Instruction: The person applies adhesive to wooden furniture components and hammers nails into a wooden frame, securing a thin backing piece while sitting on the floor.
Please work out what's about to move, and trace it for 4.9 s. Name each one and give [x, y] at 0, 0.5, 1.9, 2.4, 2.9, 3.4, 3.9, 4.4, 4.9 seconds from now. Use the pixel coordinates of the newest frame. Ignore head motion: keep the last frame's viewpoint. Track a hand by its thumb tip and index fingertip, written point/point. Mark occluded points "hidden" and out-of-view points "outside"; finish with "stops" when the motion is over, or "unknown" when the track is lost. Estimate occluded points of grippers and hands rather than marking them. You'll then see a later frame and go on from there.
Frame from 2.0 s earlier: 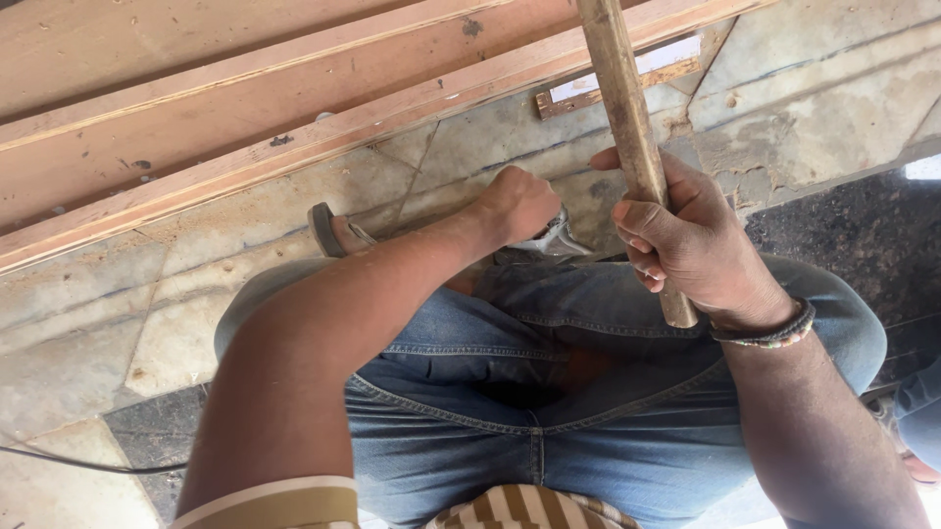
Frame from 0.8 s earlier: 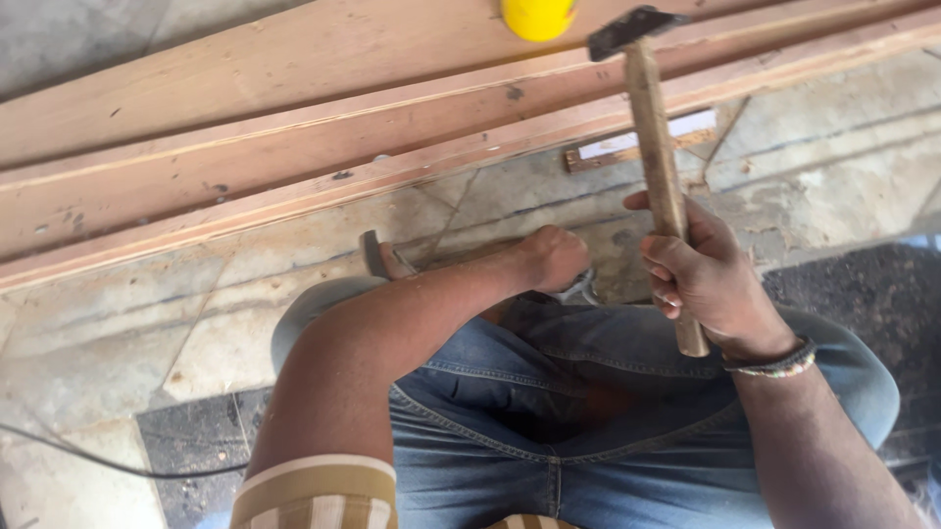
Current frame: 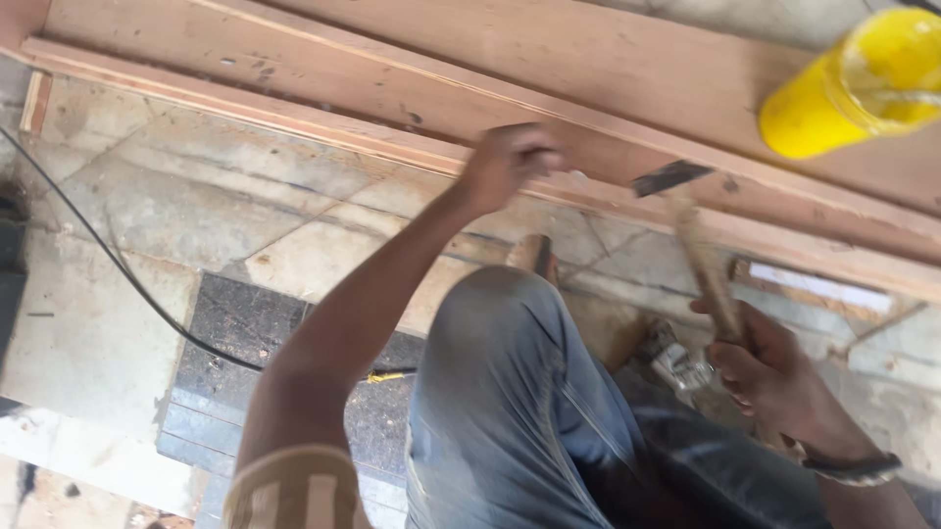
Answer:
wooden-handled hammer: [713, 287] [425, 160] [423, 126] [634, 188] [836, 288] [855, 282] [865, 278] [845, 277] [843, 281]
small metal nail: [541, 159] [342, 133] [360, 133] hidden hidden hidden hidden hidden hidden
left hand: [554, 162]/[548, 161] [346, 125]/[345, 123] [362, 132]/[357, 129] [360, 127]/[348, 102] [662, 302]/[657, 296] [639, 310]/[635, 312] [644, 309]/[640, 309] [641, 302]/[639, 297] [618, 288]/[626, 283]
right hand: [710, 342]/[697, 316] [443, 196]/[441, 198] [428, 187]/[432, 172] [631, 247]/[624, 226] [812, 328]/[794, 305] [836, 355]/[817, 309] [832, 338]/[815, 296] [818, 345]/[802, 301] [810, 343]/[796, 303]

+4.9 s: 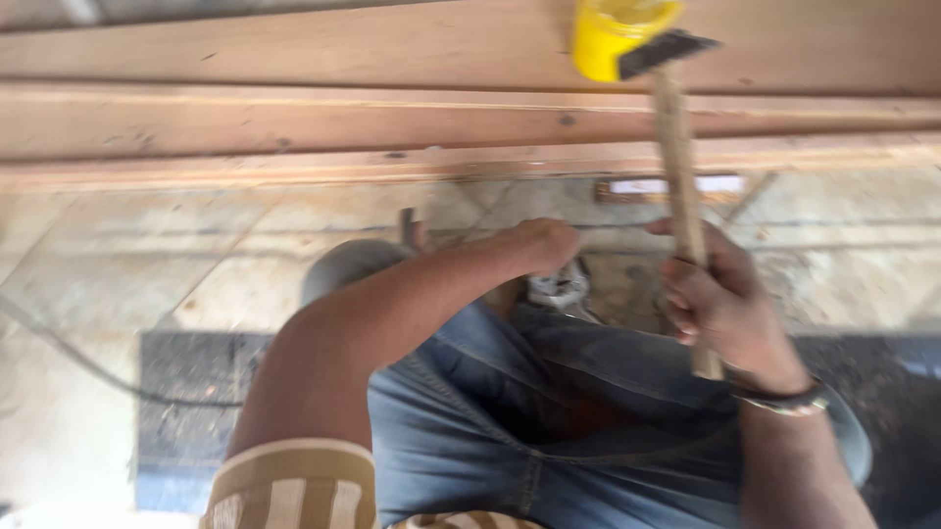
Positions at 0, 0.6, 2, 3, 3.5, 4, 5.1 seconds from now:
wooden-handled hammer: [682, 198] [421, 164] [125, 175] [250, 109] [685, 153] [838, 146] outside
short wooden strip with white face: [662, 188] [662, 188] [662, 188] [662, 188] [662, 188] [694, 163] [734, 134]
small metal nail: hidden [193, 176] [102, 171] hidden hidden hidden hidden
left hand: [539, 263]/[547, 257] [200, 165]/[199, 162] [104, 172]/[103, 168] [123, 157]/[116, 150] [264, 113]/[241, 83] [658, 213]/[674, 173] [729, 148]/[728, 139]
right hand: [669, 266]/[652, 232] [456, 209]/[443, 195] [165, 197]/[165, 183] [298, 160]/[313, 165] [686, 205]/[674, 189] [824, 189]/[801, 156] outside

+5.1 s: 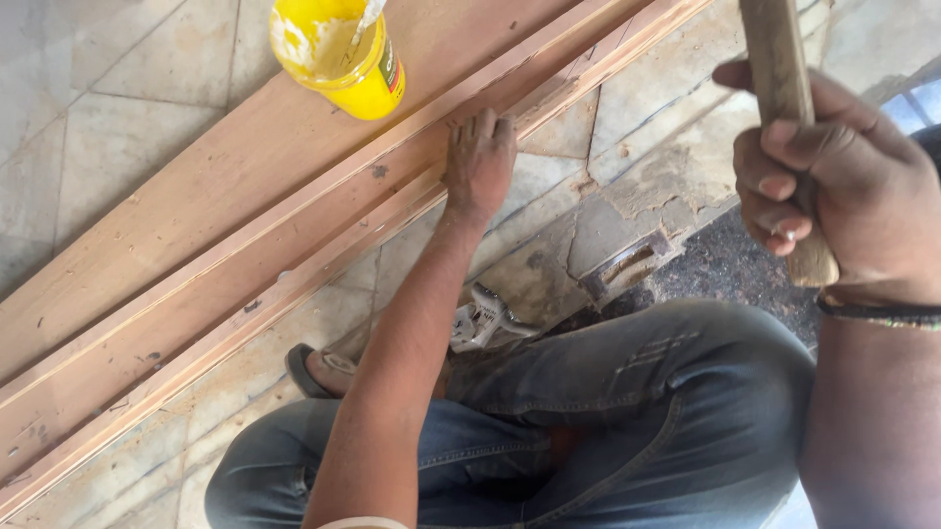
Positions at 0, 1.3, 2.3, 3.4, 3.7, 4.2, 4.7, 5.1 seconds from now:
wooden-handled hammer: [779, 73] [653, 135] [676, 100] [783, 55] [643, 133] [678, 77] [652, 41] [649, 114]
left hand: [513, 139]/[507, 130] [513, 146]/[484, 119] stops
right hand: [781, 132]/[725, 77] [662, 195]/[661, 171] [677, 168]/[668, 158] [755, 122]/[731, 117] [669, 166]/[662, 176] [693, 145]/[687, 156] [662, 140]/[657, 139] [664, 176]/[659, 183]

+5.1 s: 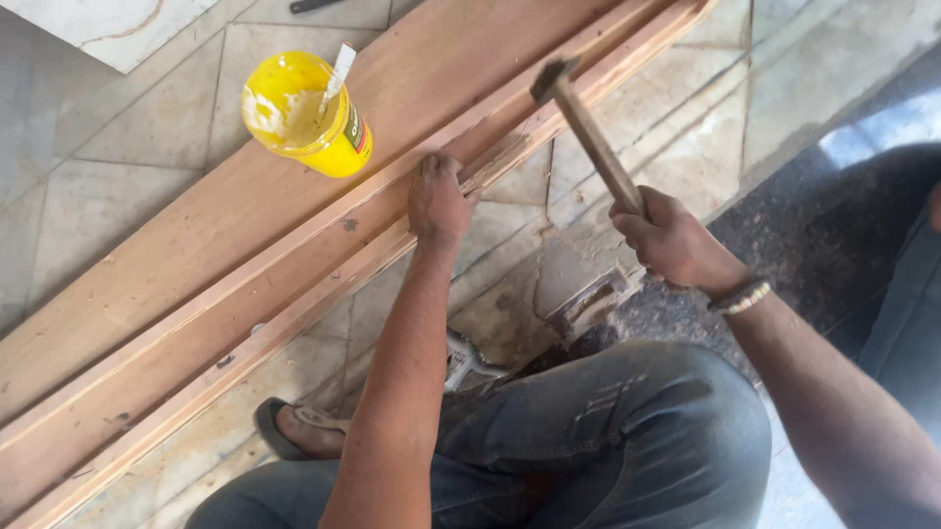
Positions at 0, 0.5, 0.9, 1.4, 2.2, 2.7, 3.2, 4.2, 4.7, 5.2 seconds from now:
wooden-handled hammer: [606, 162] [655, 107] [635, 160] [609, 205] [555, 227] [546, 237] [575, 208] [551, 217] [587, 178] [656, 153]
short wooden strip with white face: [476, 175] [479, 179] [479, 178] [441, 220] [447, 237] [427, 256] [431, 245] [426, 258] stops
left hand: [481, 188]/[459, 166] [485, 194]/[462, 170] [484, 199]/[457, 168] [445, 242]/[396, 203] [462, 250]/[433, 225] [441, 265]/[404, 236] [444, 257]/[405, 228] [438, 259]/[402, 234] stops
right hand: [625, 215]/[622, 221] [652, 183]/[653, 186] [646, 222]/[646, 228] [638, 266]/[632, 259] [596, 282]/[589, 270] [589, 288]/[586, 281] [588, 272]/[594, 278] [591, 259]/[597, 262] [610, 225]/[616, 247] [644, 213]/[640, 227]

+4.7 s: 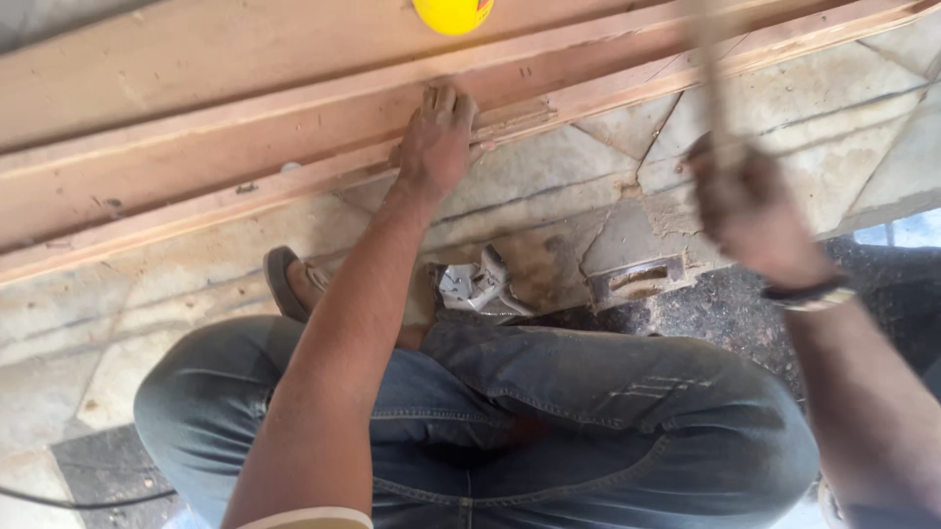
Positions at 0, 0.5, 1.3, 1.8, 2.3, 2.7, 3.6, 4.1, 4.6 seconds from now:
wooden-handled hammer: [718, 103] [821, 94] [707, 116] [695, 141] [667, 170] [609, 160] [476, 200] [462, 190] [535, 114]
short wooden strip with white face: [482, 129] [483, 138] [481, 136] [471, 141] [461, 113] [314, 155] [299, 195] [304, 196] [301, 185]
left hand: [494, 151]/[467, 106] [493, 155]/[469, 112] [494, 150]/[467, 107] [539, 138]/[509, 94] [488, 124]/[475, 105] [330, 158]/[316, 144] [330, 199]/[316, 170] [341, 201]/[317, 161] [338, 196]/[313, 156]
right hand: [717, 166]/[708, 194] [768, 162]/[750, 178] [703, 177]/[709, 192] [690, 219]/[687, 224] [687, 240]/[683, 239] [635, 235]/[644, 234] [506, 264]/[515, 258] [499, 242]/[521, 239] [525, 218]/[525, 222]

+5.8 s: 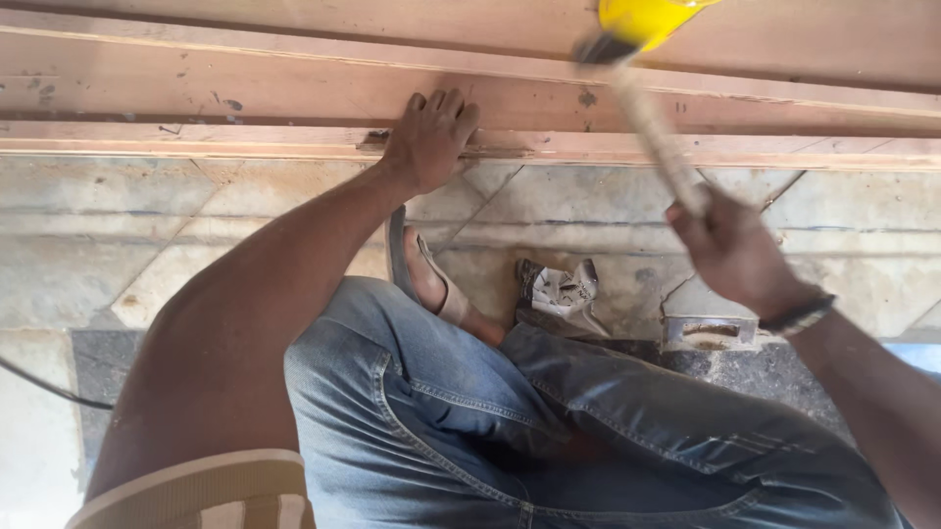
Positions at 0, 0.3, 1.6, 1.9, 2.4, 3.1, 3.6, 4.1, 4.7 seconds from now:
wooden-handled hammer: [665, 147] [645, 171] [632, 196] [671, 180] [630, 200] [629, 230] [567, 225] [470, 185] [450, 201]
short wooden strip with white face: [448, 144] [445, 147] [449, 141] [450, 141] [451, 131] [437, 155] [288, 148] [304, 134] [297, 147]
left hand: [475, 164]/[469, 111] [470, 161]/[469, 109] [476, 156]/[470, 101] [476, 160]/[472, 105] [478, 159]/[472, 105] [438, 167]/[442, 137] [294, 157]/[293, 140] [306, 143]/[311, 111] [313, 160]/[302, 118]
right hand: [683, 219]/[688, 234] [665, 225]/[678, 237] [660, 238]/[680, 246] [657, 223]/[668, 237] [654, 243]/[665, 259] [641, 279]/[660, 290] [581, 279]/[588, 286] [478, 252]/[482, 252] [463, 262]/[463, 256]

